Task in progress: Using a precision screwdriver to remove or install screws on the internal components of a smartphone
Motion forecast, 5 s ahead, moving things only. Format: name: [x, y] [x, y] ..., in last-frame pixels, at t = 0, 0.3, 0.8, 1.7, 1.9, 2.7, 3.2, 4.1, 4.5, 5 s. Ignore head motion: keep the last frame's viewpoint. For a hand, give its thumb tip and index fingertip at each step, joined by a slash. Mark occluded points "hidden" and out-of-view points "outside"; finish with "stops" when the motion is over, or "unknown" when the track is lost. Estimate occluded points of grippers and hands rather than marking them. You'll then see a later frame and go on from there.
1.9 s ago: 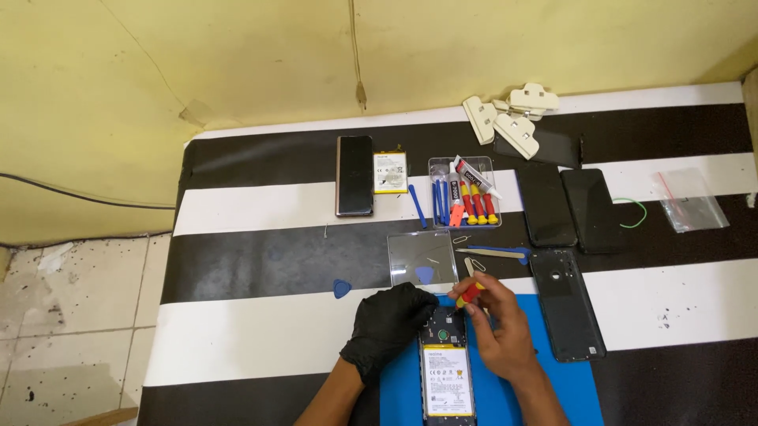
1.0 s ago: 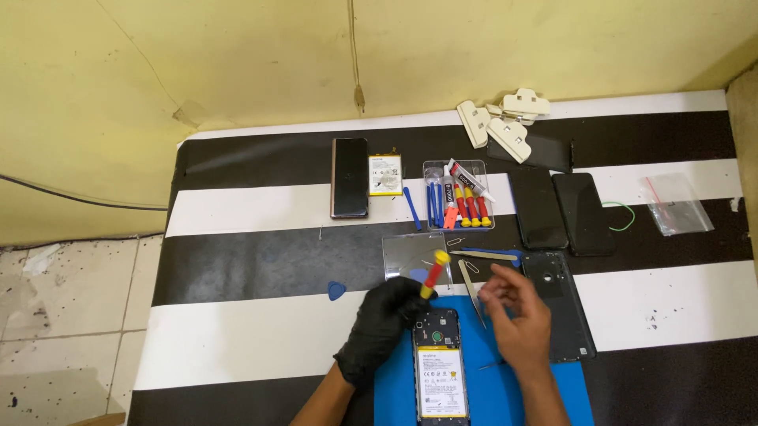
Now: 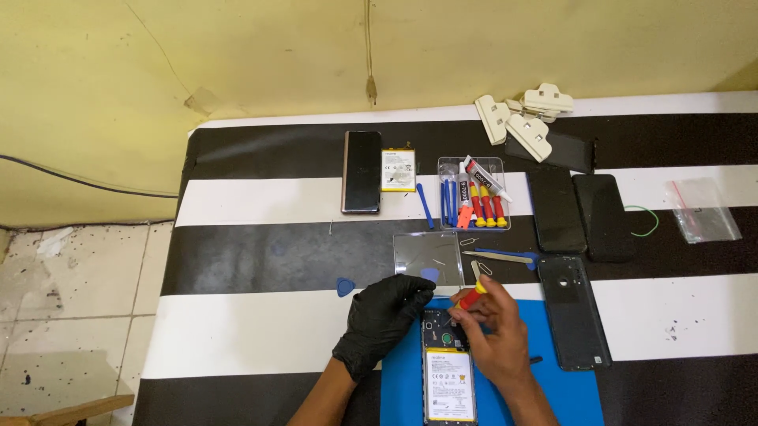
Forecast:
red and yellow precision screwdriver: [469, 298] [464, 299] [451, 313] [451, 314] [454, 312] [454, 309] [460, 308] [459, 306] [461, 295] [447, 295]
right hand: [457, 316]/[483, 276] [450, 321]/[473, 283] [448, 329]/[452, 304] [455, 323]/[455, 301] [445, 329]/[457, 298] [448, 325]/[456, 294] [450, 326]/[463, 290] [448, 324]/[466, 285] [444, 311]/[476, 279] [432, 315]/[456, 282]

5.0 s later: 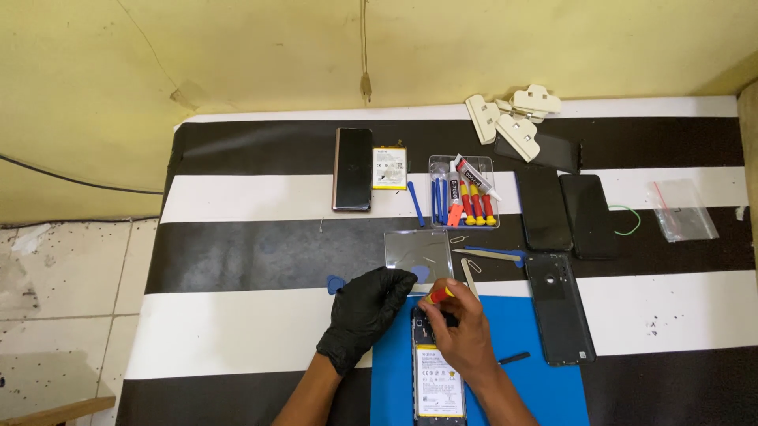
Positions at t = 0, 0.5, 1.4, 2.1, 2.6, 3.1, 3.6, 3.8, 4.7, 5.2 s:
red and yellow precision screwdriver: [438, 295] [427, 307] [435, 303] [429, 298] [431, 299] [426, 304] [422, 307] [428, 299] [434, 293] [434, 295]
left hand: [406, 289]/[411, 278] [401, 289]/[406, 278] [400, 288]/[405, 276] [405, 290]/[413, 276] [418, 298]/[428, 282] [415, 297]/[418, 282] [407, 295]/[420, 284] [390, 275]/[401, 261] [369, 262]/[378, 249] [375, 265]/[384, 252]
right hand: [423, 315]/[447, 282] [427, 314]/[428, 293] [434, 311]/[439, 294] [426, 308]/[435, 284] [433, 310]/[432, 284] [427, 313]/[428, 291] [422, 314]/[422, 294] [430, 307]/[434, 285] [434, 312]/[443, 275] [420, 316]/[441, 274]

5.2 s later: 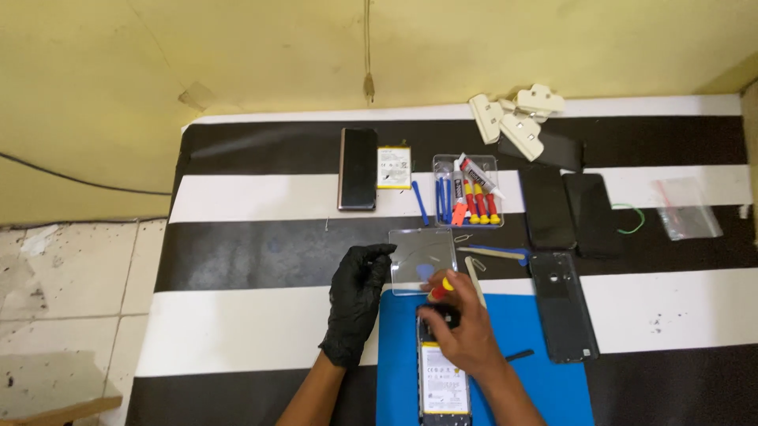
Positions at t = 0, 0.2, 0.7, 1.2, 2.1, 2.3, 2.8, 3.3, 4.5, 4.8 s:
red and yellow precision screwdriver: [439, 291] [436, 291] [452, 287] [443, 287] [440, 291] [441, 291] [443, 289] [438, 292] [439, 289] [459, 280]
right hand: [425, 312]/[446, 270] [429, 308]/[440, 274] [440, 304]/[464, 271] [425, 307]/[451, 272] [428, 308]/[448, 279] [427, 309]/[449, 278] [428, 308]/[452, 277] [422, 310]/[443, 281] [432, 308]/[449, 276] [448, 299]/[476, 264]

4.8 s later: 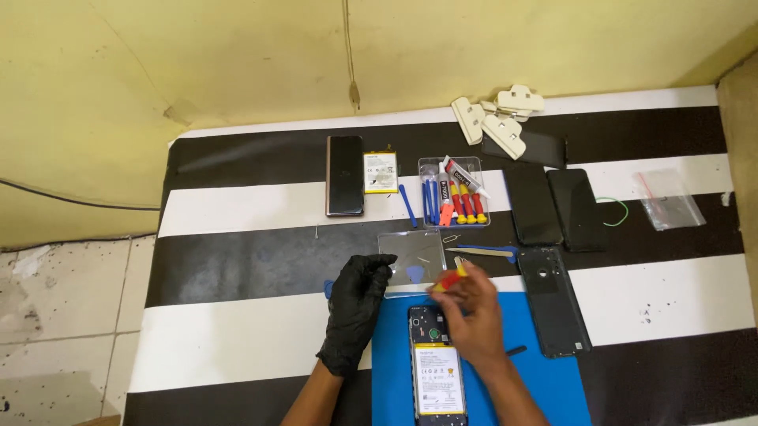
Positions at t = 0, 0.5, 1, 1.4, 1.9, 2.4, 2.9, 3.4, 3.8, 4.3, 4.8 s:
red and yellow precision screwdriver: [448, 280] [476, 290] [477, 288] [473, 286] [486, 282] [484, 279] [497, 280] [500, 280] [495, 280] [500, 277] [501, 271]
left hand: [381, 273]/[390, 258] [380, 270]/[388, 257] [380, 272]/[389, 258] [382, 273]/[390, 259] [375, 272]/[386, 260] [368, 266]/[380, 254] [331, 257]/[330, 216] [289, 262]/[337, 284] [322, 270]/[352, 299] [330, 258]/[367, 277] [350, 257]/[364, 252]
right hand: [438, 300]/[463, 264] [461, 305]/[491, 269] [459, 305]/[490, 271] [454, 305]/[485, 271] [466, 298]/[502, 263] [464, 296]/[500, 262] [476, 292]/[518, 261] [478, 290]/[519, 264] [475, 289]/[513, 260] [479, 286]/[520, 257] [480, 285]/[520, 255]

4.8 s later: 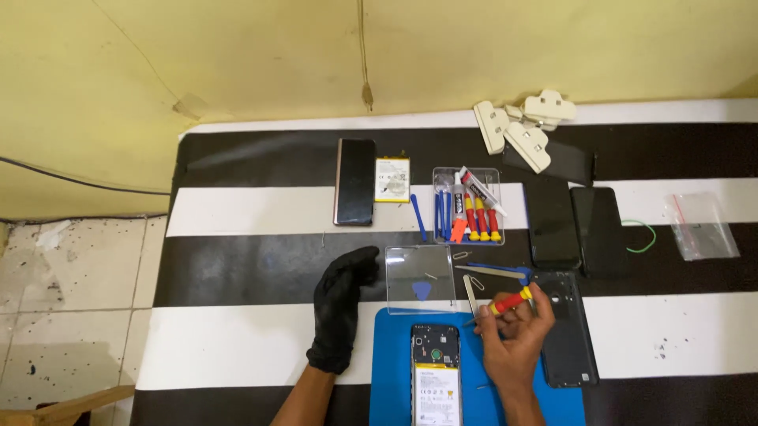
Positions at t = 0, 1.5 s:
left hand: [352, 280]/[368, 273] [365, 288]/[380, 279]

